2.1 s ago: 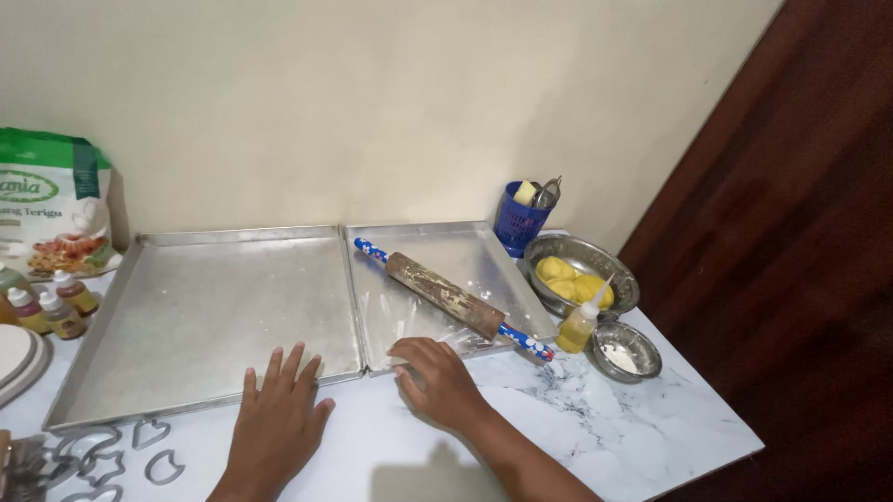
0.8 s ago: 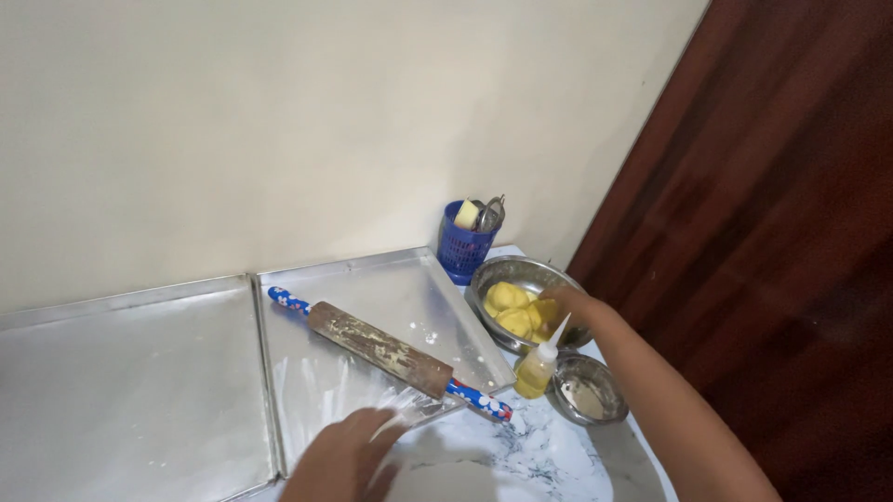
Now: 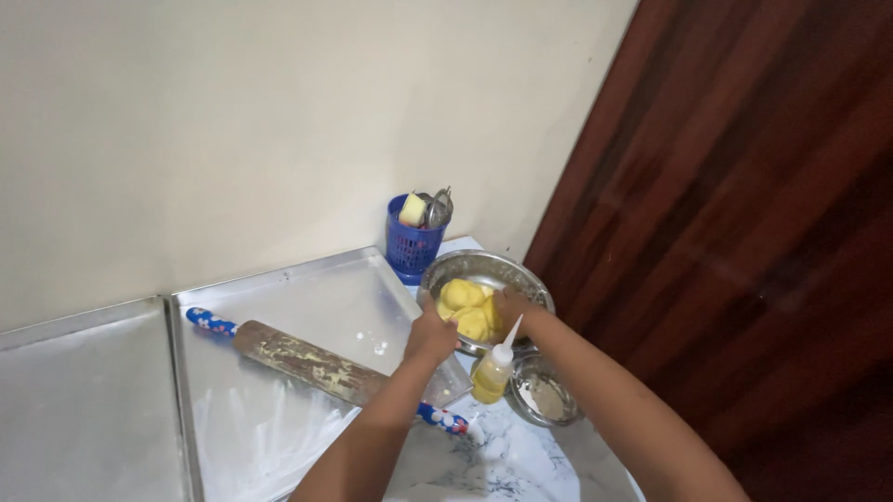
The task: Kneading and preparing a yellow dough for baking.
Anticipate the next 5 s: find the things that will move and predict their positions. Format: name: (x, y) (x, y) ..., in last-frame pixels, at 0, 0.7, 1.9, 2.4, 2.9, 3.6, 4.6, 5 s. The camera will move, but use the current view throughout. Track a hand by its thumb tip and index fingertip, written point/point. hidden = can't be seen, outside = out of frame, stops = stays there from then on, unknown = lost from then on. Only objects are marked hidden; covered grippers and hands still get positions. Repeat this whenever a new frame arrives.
left hand: (454, 322)/(426, 294) (454, 323)/(419, 294) (442, 329)/(425, 295) (443, 328)/(419, 293) (448, 335)/(425, 303) (445, 332)/(429, 306) (446, 328)/(435, 310) (443, 328)/(431, 302)
right hand: (497, 349)/(496, 294) (495, 331)/(489, 295) (504, 328)/(492, 296) (516, 339)/(483, 308) (509, 330)/(493, 303) (499, 337)/(486, 304) stops

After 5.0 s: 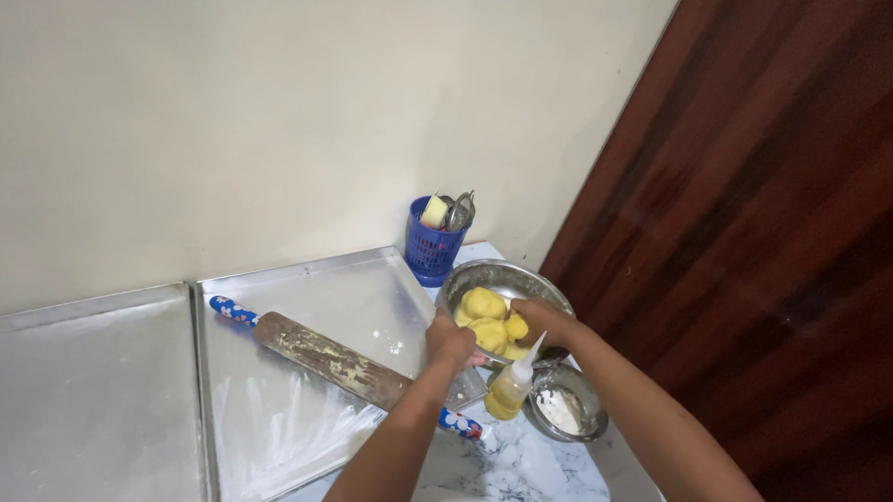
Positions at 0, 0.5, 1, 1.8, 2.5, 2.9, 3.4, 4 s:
lump of yellow dough: (518, 326) (523, 328) (520, 327) (528, 305) (533, 325) (524, 329) (534, 313) (528, 318)
right hand: (519, 347)/(512, 317) (543, 359)/(516, 325) (528, 352)/(514, 320) (531, 325)/(520, 289) (516, 340)/(517, 310) (524, 353)/(512, 326) (518, 326)/(516, 296) (523, 329)/(525, 299)

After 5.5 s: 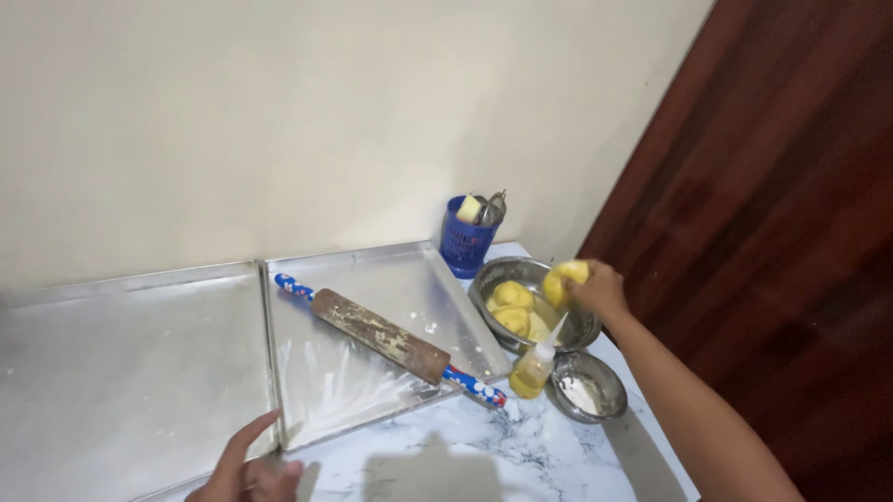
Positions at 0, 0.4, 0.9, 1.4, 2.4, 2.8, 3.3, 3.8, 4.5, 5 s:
lump of yellow dough: (564, 282) (562, 285) (553, 295) (576, 250) outside outside outside outside outside outside
left hand: (297, 455)/(263, 412) (253, 475)/(228, 442) (248, 477)/(225, 446) (225, 480)/(202, 452) (142, 476)/(131, 436) (137, 478)/(125, 438) (138, 471)/(124, 432) (146, 446)/(134, 405) (158, 468)/(140, 424) (161, 472)/(146, 427)
right hand: (565, 279)/(576, 265) (564, 280)/(574, 266) (557, 291)/(564, 274) (581, 246)/(593, 234) outside/(255, 498) outside/(270, 498) outside/(304, 462) outside/(264, 499) outside/(275, 492) outside/(268, 499)

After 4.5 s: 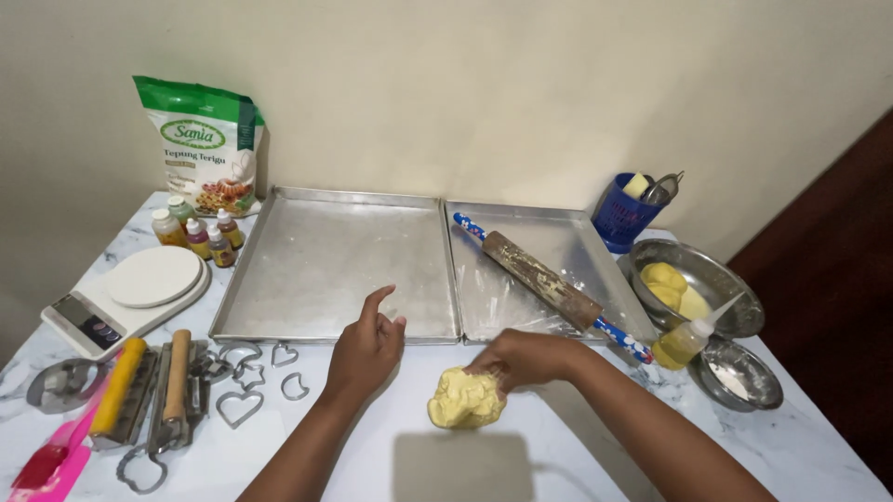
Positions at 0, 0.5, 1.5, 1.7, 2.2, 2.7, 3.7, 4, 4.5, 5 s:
lump of yellow dough: (466, 399) (456, 398) (452, 396) (446, 399) (454, 396) stops
left hand: (402, 323)/(390, 290) (402, 326)/(392, 293) (400, 332)/(391, 301) (400, 331)/(389, 303) (398, 332)/(389, 302) (399, 334)/(390, 306) (399, 347)/(395, 319) (396, 344)/(381, 315) (366, 353)/(346, 326) (372, 349)/(355, 323)
right hand: (502, 397)/(464, 371) (482, 391)/(460, 373) (463, 438)/(456, 394) (452, 442)/(456, 401) (478, 427)/(459, 397) (486, 435)/(472, 390) (611, 400)/(593, 371) (754, 351)/(741, 340) (735, 393)/(714, 366) (724, 373)/(712, 363)

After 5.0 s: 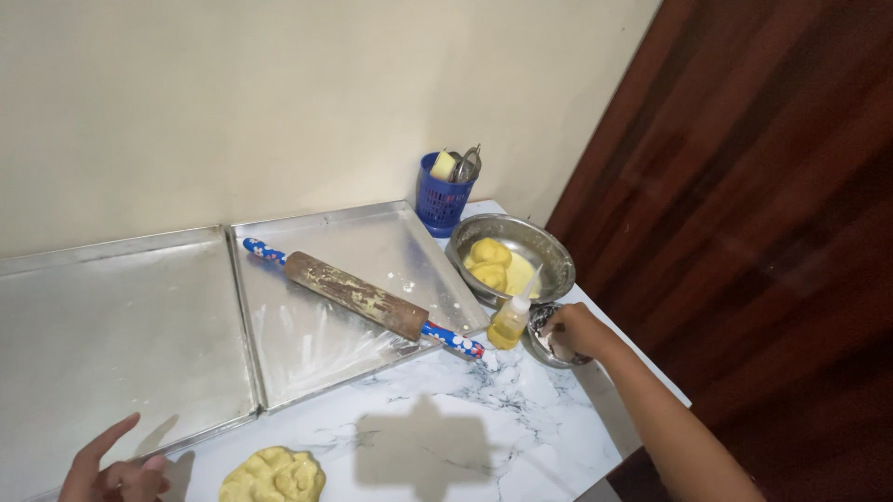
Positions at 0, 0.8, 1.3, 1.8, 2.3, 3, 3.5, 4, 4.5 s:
lump of yellow dough: (272, 481) (272, 481) (272, 481) (272, 481) outside (276, 485) (327, 438) (304, 462) (294, 462)
left hand: (155, 454)/(121, 428) (150, 462)/(132, 422) (113, 460)/(95, 422) (113, 461)/(100, 421) (109, 466)/(97, 423) (105, 463)/(91, 425) (110, 464)/(98, 426) (114, 461)/(102, 422) (99, 465)/(87, 424)
right hand: (554, 338)/(543, 331) (509, 342)/(506, 330) (255, 457)/(239, 453) (228, 492)/(213, 479) outside outside (337, 452)/(316, 432) (309, 473)/(304, 462) (307, 451)/(286, 459)

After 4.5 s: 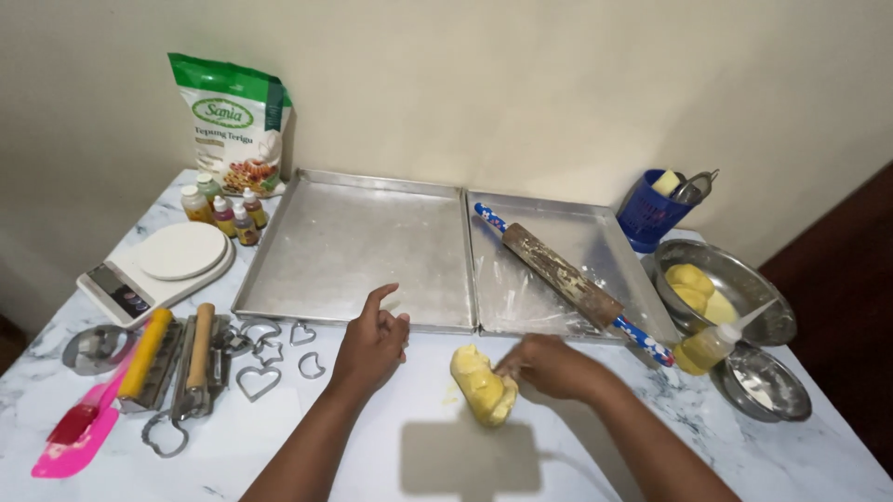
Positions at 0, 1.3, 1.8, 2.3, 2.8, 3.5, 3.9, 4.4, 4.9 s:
lump of yellow dough: (483, 385) (467, 393) (478, 392) (496, 395) (535, 413) (490, 410) (472, 388) stops
left hand: (408, 316)/(400, 289) (423, 297)/(416, 265) (409, 307)/(406, 279) (409, 312)/(404, 283) (415, 318)/(413, 289) (415, 315)/(411, 288) (413, 313)/(409, 287) (408, 311)/(403, 284) (408, 311)/(401, 285)
right hand: (514, 375)/(495, 374) (458, 395)/(436, 360) (446, 390)/(443, 359) (485, 382)/(485, 363) (567, 428)/(528, 386) (518, 416)/(512, 393) (492, 391)/(492, 377) (495, 382)/(468, 358) (481, 387)/(455, 363)

